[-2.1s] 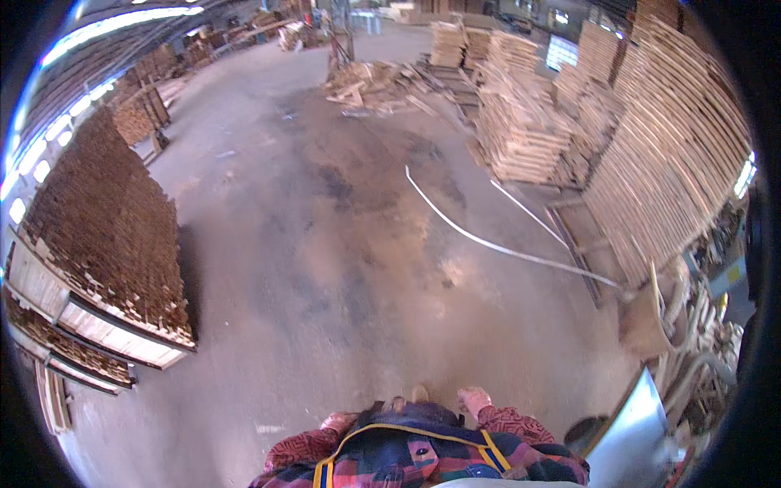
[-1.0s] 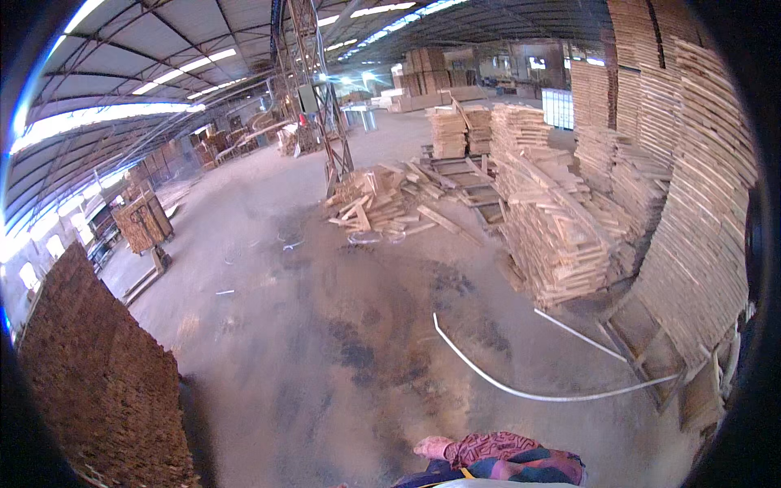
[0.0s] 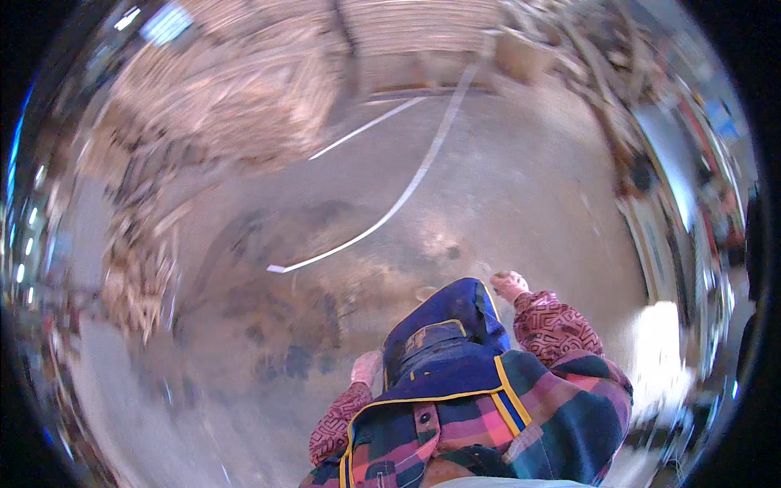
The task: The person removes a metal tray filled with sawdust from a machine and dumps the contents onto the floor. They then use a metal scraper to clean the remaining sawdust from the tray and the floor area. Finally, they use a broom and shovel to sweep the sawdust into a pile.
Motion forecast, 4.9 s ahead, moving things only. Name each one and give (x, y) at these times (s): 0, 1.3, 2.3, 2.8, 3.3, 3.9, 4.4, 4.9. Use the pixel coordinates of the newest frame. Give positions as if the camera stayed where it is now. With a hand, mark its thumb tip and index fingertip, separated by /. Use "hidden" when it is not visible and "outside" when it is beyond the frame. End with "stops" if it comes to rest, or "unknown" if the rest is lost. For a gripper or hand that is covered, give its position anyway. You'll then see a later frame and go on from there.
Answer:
small gray metal tray: hidden (727, 302) (727, 302) (727, 302) (727, 301) (733, 307) hidden (722, 345)
left hand: (380, 359)/(377, 360) (528, 243)/(521, 244) (648, 266)/(644, 265) (690, 289)/(685, 289) (694, 293)/(689, 292) (698, 309)/(695, 306) (692, 310)/(689, 309) (703, 286)/(701, 284)
right hand: (491, 284)/(492, 287) (571, 325)/(566, 326) (659, 344)/(656, 344) (686, 333)/(682, 336) (715, 315)/(712, 317) (728, 321)/(727, 322) unknown

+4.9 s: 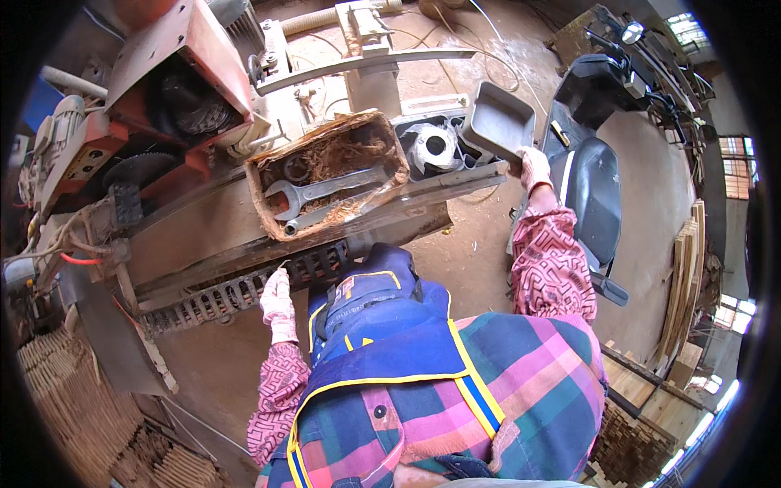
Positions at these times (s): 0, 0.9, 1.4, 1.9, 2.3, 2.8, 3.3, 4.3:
small gray metal tray: (500, 122) (490, 138) stops
worn cardboard box: (327, 174) (327, 174) (335, 178) (336, 179) (331, 198) (333, 205) (336, 222) (300, 333)
large double open-end wrench: (325, 188) (325, 188) (335, 187) (336, 187) (332, 215) (332, 219) (338, 236) (300, 341)
flat-handled socket wrench: (317, 217) (317, 217) (325, 216) (325, 217) (314, 246) (319, 250) (335, 266) (303, 359)
dark metal ring: (297, 168) (297, 168) (304, 166) (304, 167) (298, 189) (298, 196) (303, 220) (273, 340)
left hand: (282, 277)/(281, 270) (271, 246)/(261, 241) (279, 208)/(268, 224) (279, 211)/(266, 221) (270, 236)/(259, 245) (271, 230)/(260, 246) (280, 263)/(279, 270) (278, 363)/(280, 371)
right hand: (516, 163)/(519, 158) (445, 144)/(453, 128) (404, 167)/(411, 162) (415, 169)/(420, 171) (406, 193)/(405, 181) (408, 205)/(416, 201) (418, 204)/(424, 199) (330, 309)/(337, 302)

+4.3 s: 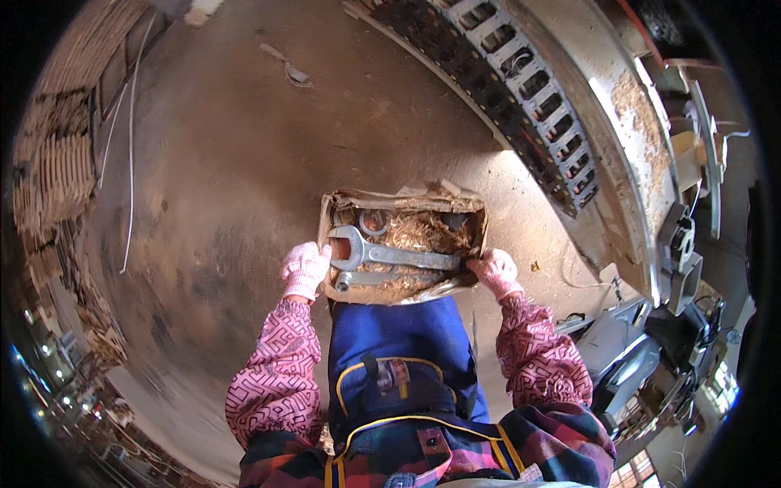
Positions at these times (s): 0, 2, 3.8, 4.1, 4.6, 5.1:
worn cardboard box: (402, 246) (382, 157) (477, 191) (486, 191) (441, 147) (308, 148)
flat-handled socket wrench: (372, 278) hidden (383, 112) stops
dark metal ring: (373, 221) hidden (438, 96) stops
left hand: (329, 247)/(313, 255) (342, 104)/(337, 96) (389, 116)/(394, 107) (362, 128)/(363, 120) (368, 134)/(366, 123) (284, 161)/(293, 156)
right hand: (472, 262)/(480, 263) (445, 126)/(457, 123) (506, 222)/(502, 216) (506, 230)/(506, 225) (482, 174)/(494, 165) (336, 177)/(322, 168)

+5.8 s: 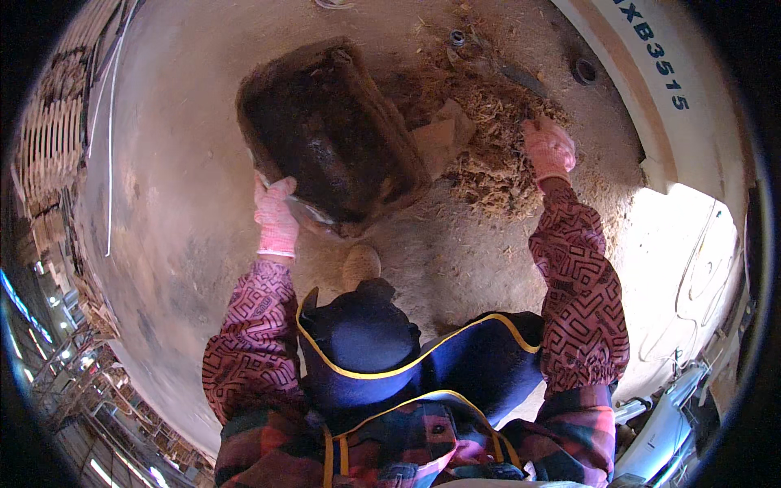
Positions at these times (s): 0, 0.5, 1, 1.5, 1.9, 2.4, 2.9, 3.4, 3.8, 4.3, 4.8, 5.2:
worn cardboard box: (332, 137) (185, 133) (220, 151) (291, 163) (305, 173) (304, 176) (311, 173) (305, 164) (340, 130) (375, 109) (302, 164) (308, 183)
dark metal ring: (585, 70) (585, 70) (585, 70) (585, 70) (585, 70) (585, 70) (585, 70) (585, 70) (585, 70) (585, 70) (579, 90) (467, 96)
left hand: (285, 182)/(279, 174) (192, 171)/(186, 140) (189, 167)/(184, 130) (251, 213)/(249, 208) (292, 222)/(294, 223) (296, 232)/(298, 228) (295, 248)/(296, 244) (285, 250)/(283, 241) (294, 221)/(286, 203) (306, 211)/(308, 195) (276, 251)/(273, 238) (299, 253)/(297, 248)
right hand: (523, 120)/(539, 122) (535, 129)/(543, 129) (506, 120)/(529, 117) (548, 126)/(551, 128) (534, 115)/(557, 110) (561, 128)/(569, 104) (571, 127)/(578, 111) (563, 118)/(568, 110) (573, 128)/(577, 128) (533, 78)/(537, 57) (571, 97)/(578, 88) (475, 121)/(472, 99)

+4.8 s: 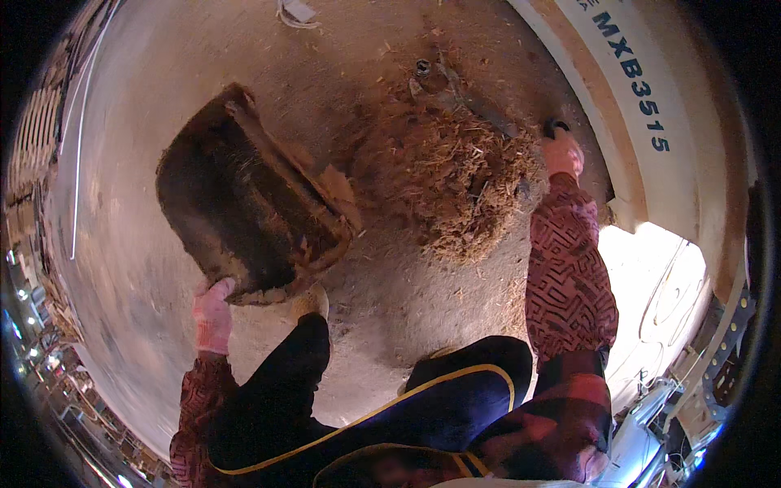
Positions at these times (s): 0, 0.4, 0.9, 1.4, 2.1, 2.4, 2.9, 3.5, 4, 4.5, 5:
worn cardboard box: (253, 198) (256, 216) (251, 219) stops
flat-handled socket wrench: (472, 100) (472, 100) (472, 100) (464, 134) (447, 192) (441, 204) (441, 204) (441, 204) (441, 204) (452, 208) (426, 243)
dark metal ring: (556, 129) (430, 137) (231, 212) stops
thin L-shaped hex key: hidden hidden hidden hidden (500, 138) (500, 138) (444, 144) (362, 160) (255, 244) hidden hidden
left hand: (225, 281)/(224, 266) (250, 282)/(248, 275) (245, 280)/(244, 271) (223, 284)/(217, 273) (260, 234)/(248, 198) (296, 246)/(295, 205) (273, 268)/(267, 235) (314, 261)/(317, 237) (253, 233)/(259, 232) (249, 244)/(225, 221) (322, 275)/(330, 258)
right hand: (548, 136)/(556, 127) (437, 165)/(437, 140) (305, 160)/(298, 141) (418, 72)/(436, 58) (431, 247)/(430, 226) (439, 238)/(442, 223) (501, 144)/(509, 133) (408, 210)/(403, 215) (430, 278)/(428, 266) (494, 174)/(483, 163) (471, 275)/(480, 267)

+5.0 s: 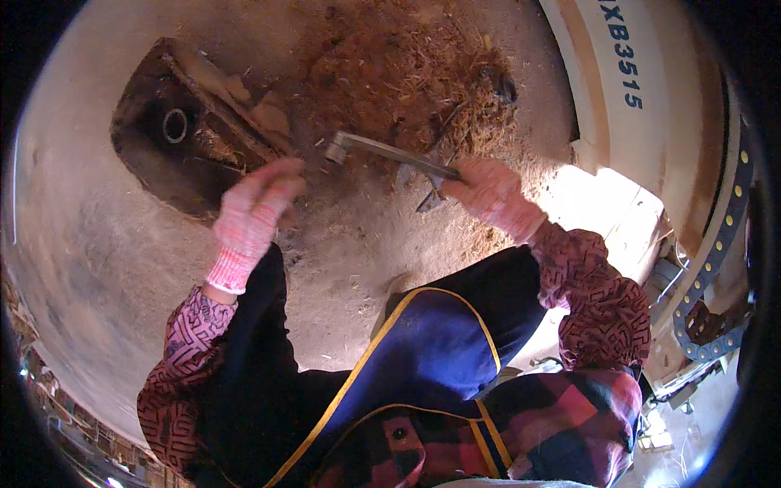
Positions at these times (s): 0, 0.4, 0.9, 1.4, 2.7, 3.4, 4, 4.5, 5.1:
large double open-end wrench: (442, 140) (442, 140) (528, 119) (496, 71) (198, 199) (151, 234) (154, 226) (179, 208) (198, 186)
flat-handled socket wrench: (397, 154) (312, 163) (289, 183) (292, 176) (199, 185) (142, 240) (179, 220) (192, 201) (378, 65)
dark metal ring: (505, 89) (505, 89) (505, 89) (505, 89) (505, 89) (496, 20) hidden hidden (239, 182)
left hand: (287, 185)/(293, 167) (333, 156)/(341, 143) (304, 177)/(316, 161) (307, 177)/(317, 160) (196, 161)/(208, 149) (158, 232)/(162, 220) (183, 206)/(189, 186) (198, 203)/(199, 151) (195, 154)/(203, 146)
right hand: (446, 189)/(454, 182) (403, 220)/(430, 190) (518, 175)/(526, 158) (492, 120)/(508, 122) (271, 228)/(288, 223) (478, 21)/(491, 25) (220, 265)/(227, 222) (221, 225)/(235, 223) (375, 106)/(396, 82)

